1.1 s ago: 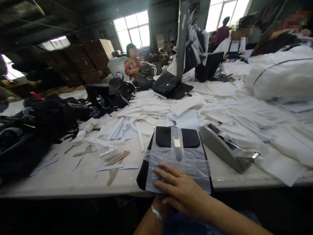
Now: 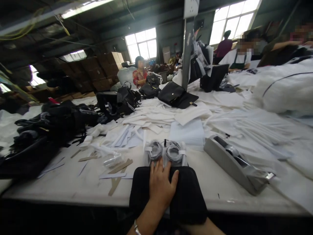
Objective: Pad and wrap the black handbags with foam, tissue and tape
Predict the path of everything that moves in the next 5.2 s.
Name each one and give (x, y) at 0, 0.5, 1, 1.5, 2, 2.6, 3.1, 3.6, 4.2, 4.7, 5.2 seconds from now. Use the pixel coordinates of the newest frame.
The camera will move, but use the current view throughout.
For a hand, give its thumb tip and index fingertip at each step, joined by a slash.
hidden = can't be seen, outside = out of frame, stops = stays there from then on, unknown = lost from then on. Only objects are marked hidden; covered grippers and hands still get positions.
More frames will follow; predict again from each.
black handbag with wrapped straps: (167, 183) (165, 177) (165, 177) (165, 177) (165, 177) (167, 178) (165, 177) (163, 182) (163, 184) (165, 184) (161, 182)
white foam strip: hidden (153, 129) (158, 116) (190, 134) (219, 142) (216, 139) (213, 140) (196, 134) (186, 145) (184, 148) (184, 150)
left hand: (177, 174)/(172, 163) (149, 128)/(154, 127) (158, 116)/(159, 113) (194, 111)/(197, 112) (195, 149)/(195, 149) (192, 152)/(189, 151) (184, 157)/(183, 150) (176, 160)/(180, 150) (179, 163)/(181, 152) (182, 163)/(183, 153) (186, 160)/(184, 154)

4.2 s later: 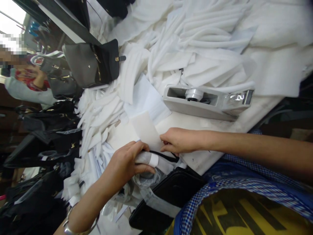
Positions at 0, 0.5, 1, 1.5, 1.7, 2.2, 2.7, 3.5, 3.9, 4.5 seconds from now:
black handbag with wrapped straps: (159, 191) (160, 191) (157, 188) (153, 188) (156, 188) (157, 197) (156, 198) (156, 191) stops
white foam strip: (148, 133) (149, 137) (152, 135) (150, 130) (146, 133) (141, 137) (136, 136) (133, 133) (132, 132) (137, 137)
left hand: (154, 169)/(147, 153) (155, 171)/(148, 155) (156, 162)/(153, 147) (170, 161)/(170, 162) (171, 166)/(171, 167) (170, 177)/(171, 176) (171, 175)/(170, 176) (167, 172)/(167, 174) (167, 173)/(167, 174) (166, 170)/(167, 167)
right hand: (162, 149)/(163, 150) (159, 152)/(165, 151) (185, 160)/(183, 163) (191, 170)/(184, 172) (190, 178)/(184, 177) (191, 191)/(182, 187) (192, 181)/(185, 184) (181, 171)/(180, 177) (182, 169)/(178, 177) (184, 176)/(182, 179)

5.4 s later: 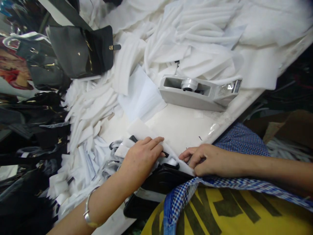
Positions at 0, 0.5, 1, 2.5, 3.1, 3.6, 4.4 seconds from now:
black handbag with wrapped straps: (149, 181) (150, 177) (146, 175) (153, 161) (149, 168) (149, 170) (144, 172)
white foam strip: (160, 145) (161, 143) (167, 147) (177, 146) (178, 155) (178, 154) (175, 158)
left hand: (162, 154)/(161, 152) (164, 150)/(162, 150) (164, 150)/(162, 148) (163, 159)/(156, 146) (169, 166)/(159, 154) (170, 168)/(160, 156) (178, 170)/(174, 157)
right hand: (199, 175)/(197, 181) (180, 162)/(181, 163) (191, 167)/(197, 163) (183, 144)/(174, 150) (188, 156)/(178, 156) (182, 158)/(191, 159) (181, 157)/(177, 164)

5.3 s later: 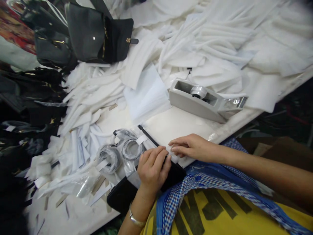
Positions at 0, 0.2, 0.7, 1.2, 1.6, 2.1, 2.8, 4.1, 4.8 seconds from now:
black handbag with wrapped straps: (139, 171) (140, 176) (141, 183) (139, 187) (138, 190) (147, 180) (152, 187) (145, 184) (144, 187)
white foam strip: (171, 153) (172, 157) (172, 159) (172, 161) (171, 163) (169, 158) (173, 161) (172, 158) (168, 158)
left hand: (167, 156)/(168, 153) (167, 154)/(169, 151) (170, 155)/(168, 152) (117, 206)/(108, 197) (125, 201)/(98, 212) (161, 149)/(160, 141) (152, 148)/(154, 141) (157, 149)/(160, 146) (158, 144)/(159, 141)
right hand: (172, 148)/(166, 145) (176, 174)/(169, 158) (174, 173)/(177, 169) (172, 169)/(170, 158) (177, 172)/(175, 170) (175, 165)/(172, 166) (177, 161)/(177, 166) (173, 146)/(167, 149) (178, 170)/(174, 174)

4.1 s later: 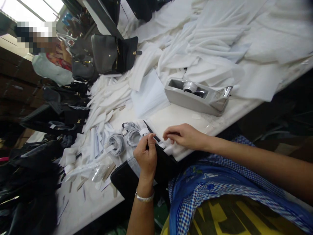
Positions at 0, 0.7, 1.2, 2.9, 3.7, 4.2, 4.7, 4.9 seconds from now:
black handbag with wrapped straps: (139, 163) (140, 169) (140, 170) (156, 145) (141, 160) (125, 176) (126, 175) (127, 168)
white foam strip: hidden hidden hidden hidden (109, 103) (49, 156) (99, 172) (94, 166)
left hand: (151, 136)/(155, 136) (152, 132)/(155, 132) (150, 130)/(153, 131) (118, 160)/(123, 151) (108, 99)/(106, 97) (60, 165)/(71, 156) (103, 174)/(106, 168) (99, 165)/(101, 162)
right hand: (167, 136)/(162, 139) (172, 158)/(169, 162) (172, 166)/(173, 162) (185, 134)/(186, 123) unknown

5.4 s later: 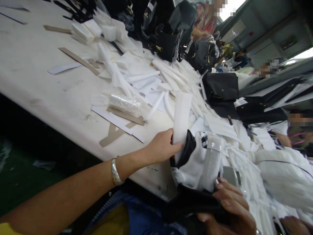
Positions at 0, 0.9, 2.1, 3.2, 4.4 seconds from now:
black handbag with wrapped straps: (203, 183) (192, 176) (197, 180) (204, 175) outside
white foam strip: (181, 124) (166, 137) hidden (162, 141) (245, 137)
left hand: (182, 143)/(179, 141) (165, 152)/(157, 153) unknown
right hand: (202, 206)/(219, 206) (173, 208)/(179, 203) (185, 215)/(184, 212) (190, 198)/(188, 187) (235, 145)/(222, 146)

